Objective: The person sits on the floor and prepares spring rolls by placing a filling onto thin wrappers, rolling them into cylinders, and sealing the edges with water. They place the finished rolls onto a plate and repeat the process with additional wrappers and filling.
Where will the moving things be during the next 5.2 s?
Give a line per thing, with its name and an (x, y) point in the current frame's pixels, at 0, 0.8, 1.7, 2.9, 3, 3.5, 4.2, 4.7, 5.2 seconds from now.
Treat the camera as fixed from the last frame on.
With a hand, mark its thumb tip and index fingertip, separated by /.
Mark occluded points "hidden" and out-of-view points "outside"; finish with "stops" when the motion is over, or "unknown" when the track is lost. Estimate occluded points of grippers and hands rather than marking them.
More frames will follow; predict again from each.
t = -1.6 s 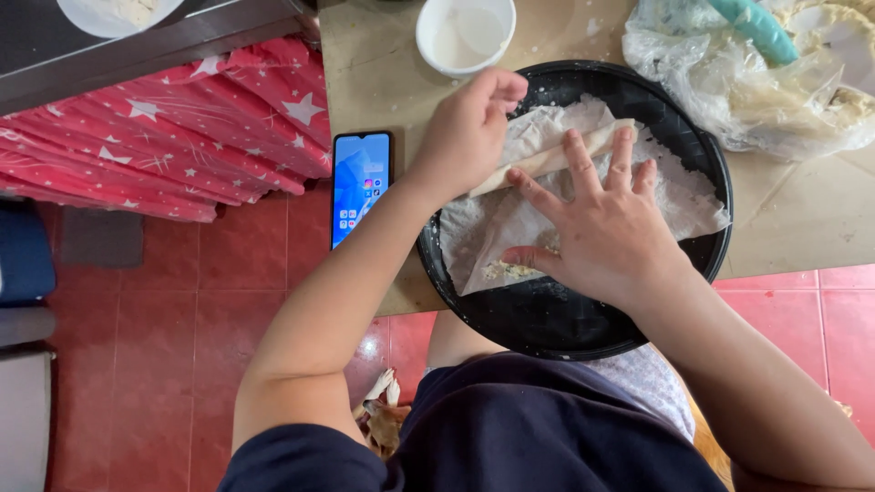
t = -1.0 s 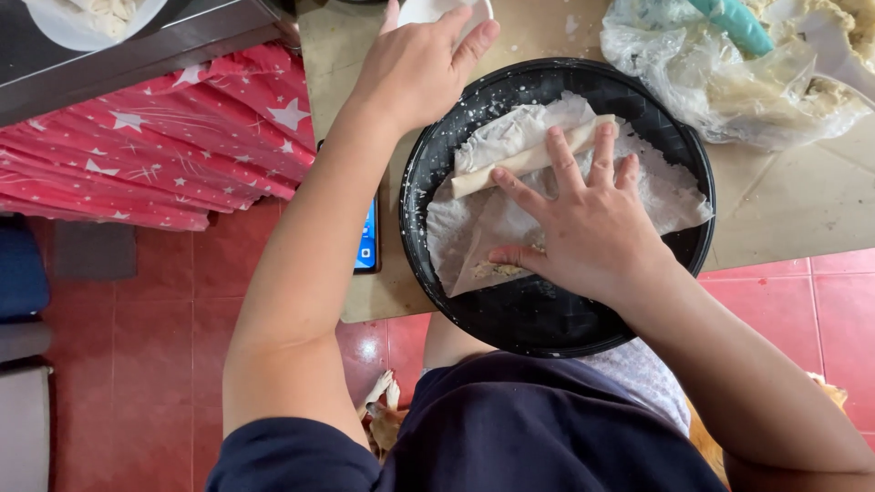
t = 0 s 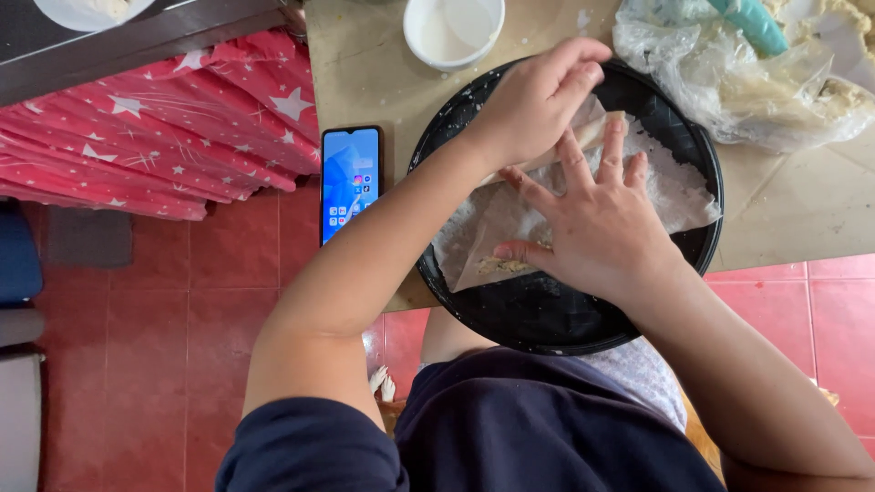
rolled white spring roll: (547, 154) (530, 157) (530, 146) (529, 118) (531, 114) (525, 102) (528, 105) (564, 81) (596, 180)
left hand: (592, 75)/(609, 70) (477, 192)/(492, 185) (464, 167)/(476, 174) (451, 141)/(464, 156) (457, 134)/(466, 142) (452, 132)/(466, 143) (450, 130)/(462, 136) (519, 121)/(536, 62) (556, 217)/(572, 169)
right hand: (494, 254)/(504, 170) (542, 210)/(524, 150) (605, 114)/(579, 114) (598, 87)/(576, 92) (598, 84)/(578, 87) (597, 61)/(577, 78) (592, 92)/(572, 77) (624, 35)/(598, 51) (585, 197)/(571, 167)

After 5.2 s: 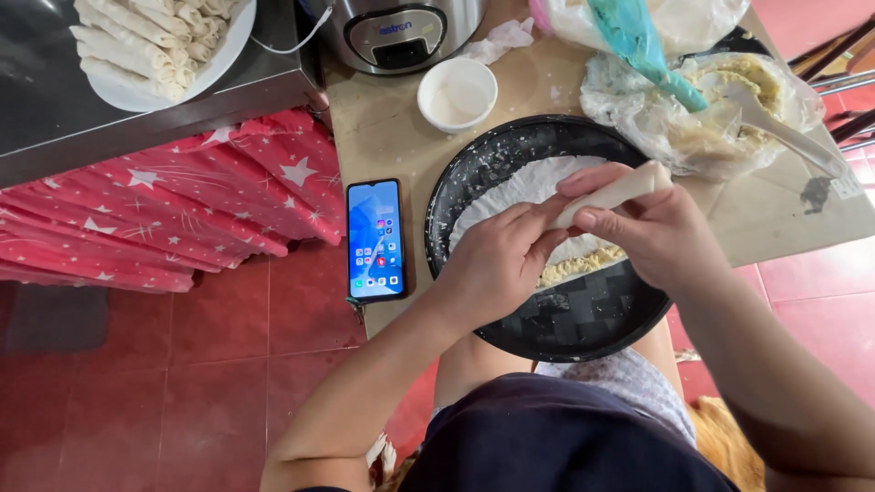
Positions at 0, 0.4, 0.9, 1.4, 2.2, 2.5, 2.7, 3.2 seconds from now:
rolled white spring roll: (591, 204) (613, 202) (618, 212) (627, 201) (633, 225) (644, 222) (631, 226) (619, 218)
left hand: (563, 234)/(571, 196) (586, 223)/(601, 201) (494, 103)/(481, 79) (616, 257)/(642, 201) (618, 241)/(618, 195) (631, 233)/(635, 220) (616, 241)/(616, 197) (584, 255)/(591, 219)
right hand: (584, 217)/(569, 196) (607, 209)/(604, 192) (632, 221)/(629, 203) (627, 209)/(633, 199) (628, 234)/(656, 212) (631, 235)/(659, 215) (629, 232)/(649, 223) (620, 206)/(662, 183)

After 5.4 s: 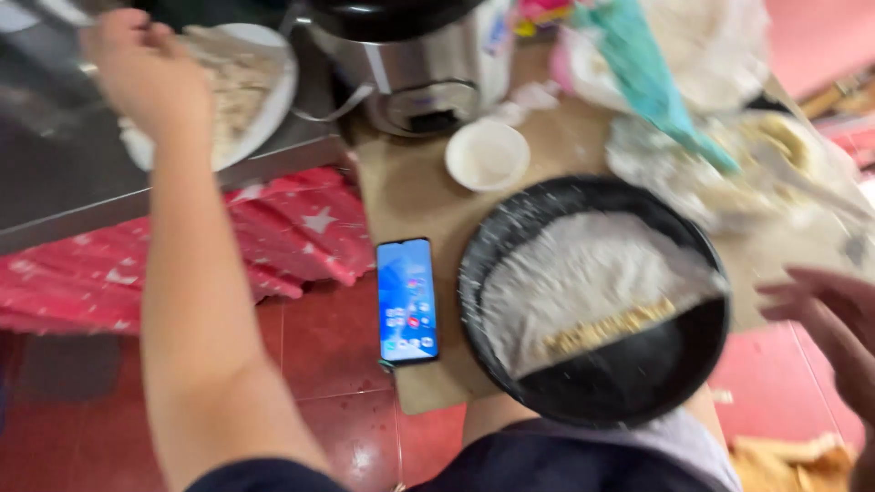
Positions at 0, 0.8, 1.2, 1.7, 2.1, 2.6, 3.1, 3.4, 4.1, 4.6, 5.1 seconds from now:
white spring roll wrapper with filling: (595, 290) (609, 307) (625, 290) (617, 280) (612, 266) (618, 259) (617, 244) (613, 242) (615, 260) (600, 272) (613, 274)
left hand: (158, 39)/(156, 28) (514, 281)/(514, 292) (526, 279)/(519, 255) (521, 331)/(520, 336) (517, 313)/(514, 321) (546, 296)/(562, 284) (616, 284)/(664, 257) (654, 309)/(662, 258) (571, 290)/(562, 267) (530, 284)/(496, 297) (525, 287)/(503, 285)
right hand: (803, 295)/(790, 276) (635, 234)/(628, 234) (673, 238)/(670, 206) (695, 295)/(691, 291) (693, 272)/(693, 274) (678, 248)/(695, 257) (706, 269)/(699, 254) (705, 254)/(698, 261) (669, 273)/(675, 275) (674, 270)/(672, 266) (691, 270)/(691, 264)

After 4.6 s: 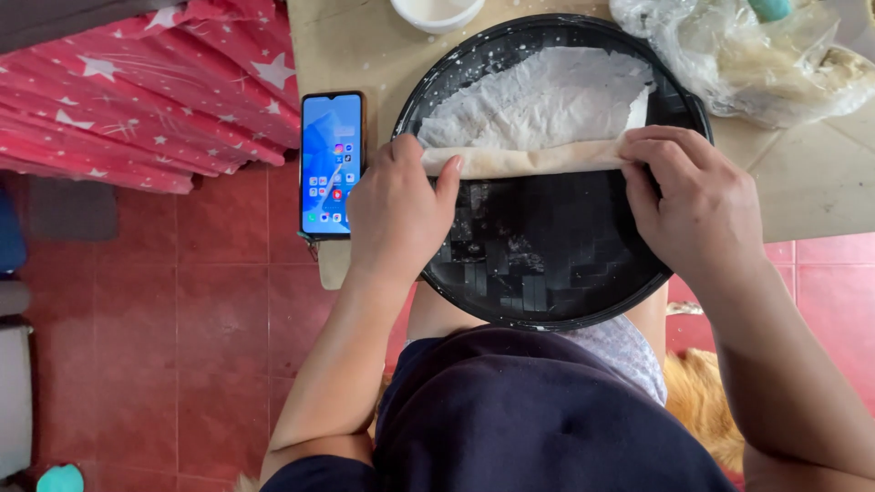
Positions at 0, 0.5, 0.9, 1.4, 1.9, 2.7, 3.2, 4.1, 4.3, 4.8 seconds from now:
white spring roll wrapper with filling: (526, 148) (538, 150) (548, 147) (546, 148) (543, 147) (541, 139) (545, 134) stops
left hand: (455, 159)/(414, 171) (452, 162)/(421, 157) (474, 168)/(451, 130) (481, 178)/(491, 158) (462, 168)/(486, 157) (467, 139)/(473, 151) (475, 153)/(511, 134) (473, 154)/(510, 136) (469, 154)/(507, 137) (446, 153)/(503, 140)
right hand: (632, 155)/(630, 149) (654, 156)/(653, 148) (646, 160)/(649, 150) (609, 159)/(607, 148) (616, 151)/(597, 148) (605, 117)/(591, 119) (611, 121)/(597, 129) (605, 132)/(587, 119) (607, 129)/(587, 120) (620, 118)/(592, 114)

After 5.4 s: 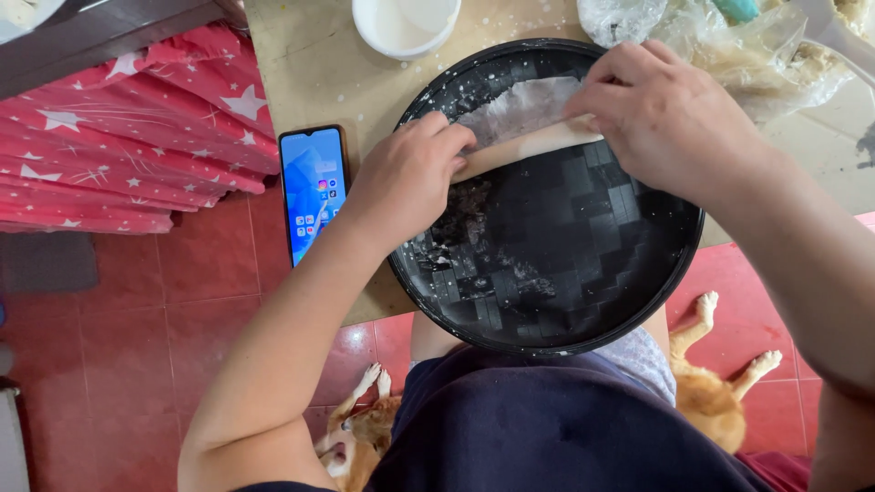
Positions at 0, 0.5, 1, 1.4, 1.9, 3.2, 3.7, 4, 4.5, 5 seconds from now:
white spring roll wrapper with filling: (524, 145) (528, 164) (535, 176) (534, 181) (536, 179) (539, 176) (544, 173) (554, 172) (540, 174) (539, 179)
left hand: (456, 158)/(466, 155) (462, 187)/(470, 191) (473, 206)/(472, 217) (448, 47)/(423, 35) (406, 57)/(416, 55) (490, 240)/(488, 166) (565, 209)/(568, 102) (581, 191)/(592, 84) (547, 223)/(552, 110) (527, 177)/(516, 95)
right hand: (600, 115)/(570, 115) (522, 211)/(552, 129) (509, 285)/(496, 195) (509, 287)/(495, 197) (509, 284)/(498, 194) (511, 284)/(501, 194) (509, 285)/(522, 196) (510, 283)/(509, 193) stops

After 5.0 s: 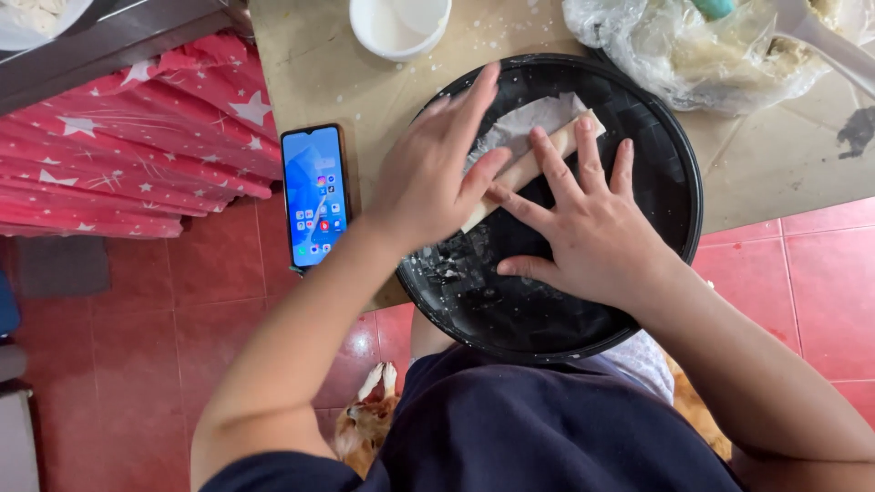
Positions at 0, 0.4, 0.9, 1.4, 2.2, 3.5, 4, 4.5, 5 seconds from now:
white spring roll wrapper with filling: (526, 168) (516, 175) (508, 171) (507, 159) (494, 141) (539, 202) (580, 368) (575, 407) (503, 460)
left hand: (512, 163)/(500, 85) (483, 223)/(474, 207) (452, 216)/(458, 217) (445, 204)/(460, 207) (429, 171)/(442, 183) (515, 251)/(516, 194) (532, 424)/(506, 422) outside/(532, 491) outside/(439, 478)
right hand: (499, 271)/(495, 183) (537, 218)/(513, 155) (593, 123)/(556, 128) (562, 106)/(541, 106) (536, 97)/(527, 102) (555, 238)/(549, 178) (580, 393)/(599, 346) (577, 431)/(595, 397) (515, 482)/(527, 455)

